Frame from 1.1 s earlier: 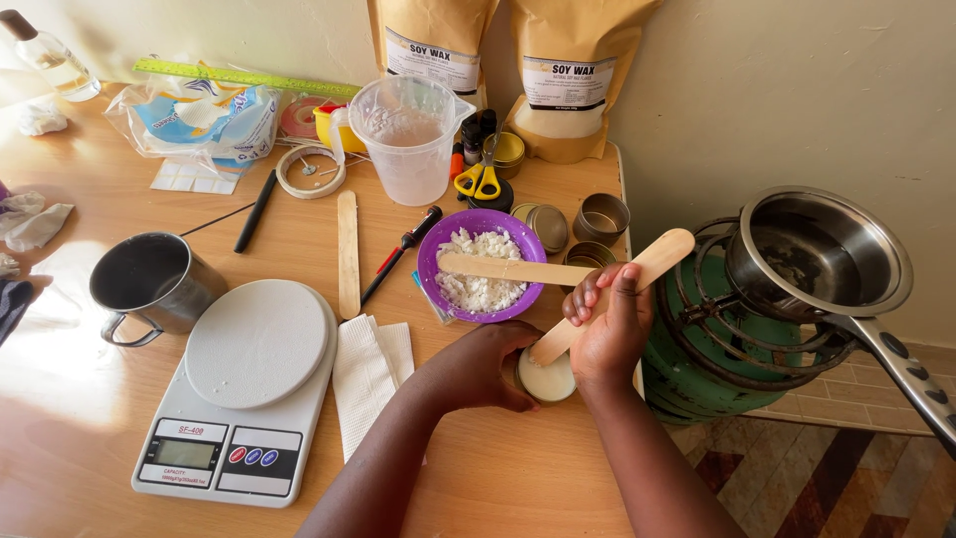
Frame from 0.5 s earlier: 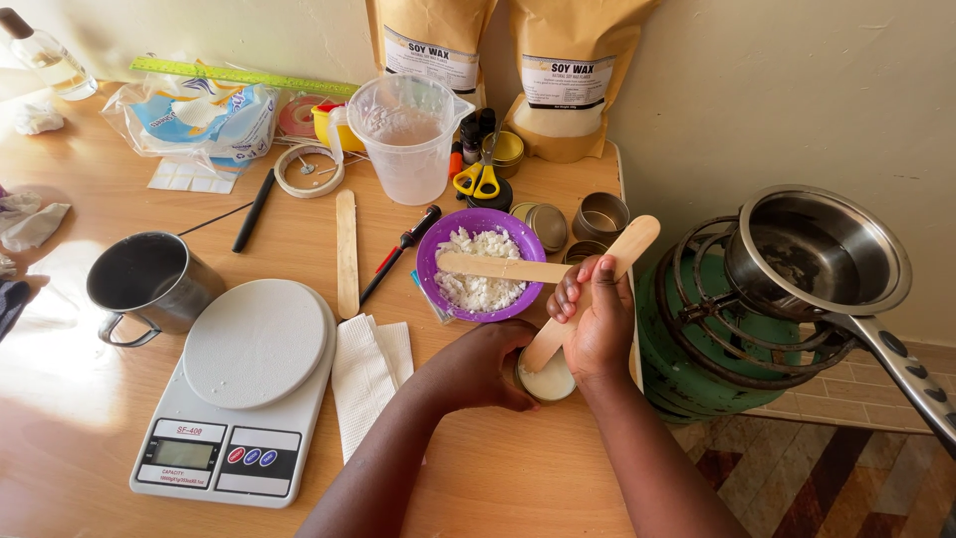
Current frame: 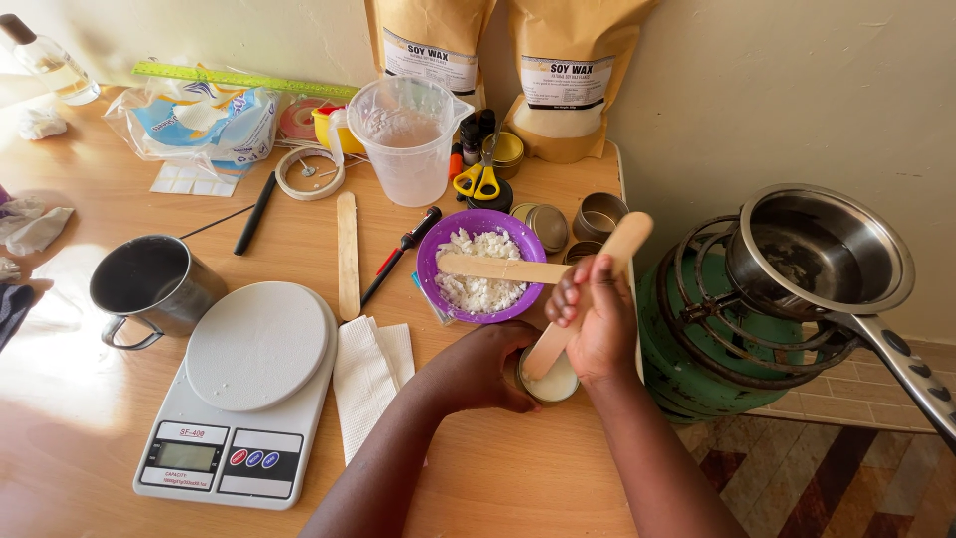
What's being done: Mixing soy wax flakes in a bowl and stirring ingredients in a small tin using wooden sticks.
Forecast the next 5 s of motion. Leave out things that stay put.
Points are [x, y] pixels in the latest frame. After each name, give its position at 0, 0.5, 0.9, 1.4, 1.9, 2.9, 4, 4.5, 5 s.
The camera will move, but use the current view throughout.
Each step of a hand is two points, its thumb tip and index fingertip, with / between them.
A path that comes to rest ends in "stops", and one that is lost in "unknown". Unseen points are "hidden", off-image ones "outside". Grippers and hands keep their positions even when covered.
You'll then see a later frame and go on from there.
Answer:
wide wooden stirring stick: [589, 296] [613, 290] [607, 291] [578, 299] [626, 301] [580, 299] [615, 294] [595, 297] [615, 295]
left hand: [529, 408]/[542, 357] [535, 412]/[552, 348] [538, 412]/[549, 349] [527, 408]/[543, 352] [524, 402]/[545, 333] [531, 410]/[544, 349] stops
right hand: [607, 255]/[580, 280] [632, 254]/[605, 278] [627, 249]/[601, 274] [590, 253]/[569, 279] [650, 275]/[614, 292] [597, 253]/[574, 280] [639, 258]/[608, 280] [614, 254]/[589, 280] [639, 256]/[610, 281]

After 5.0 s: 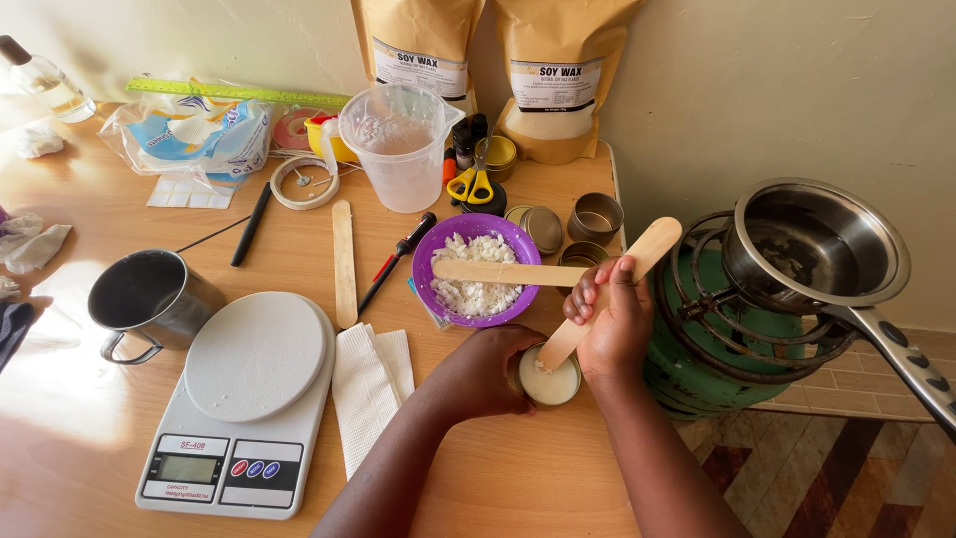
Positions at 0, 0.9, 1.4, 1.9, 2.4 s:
right hand: [630, 255]/[603, 281] [604, 258]/[581, 286] [626, 257]/[599, 282] [641, 258]/[612, 282] [631, 264]/[600, 289]

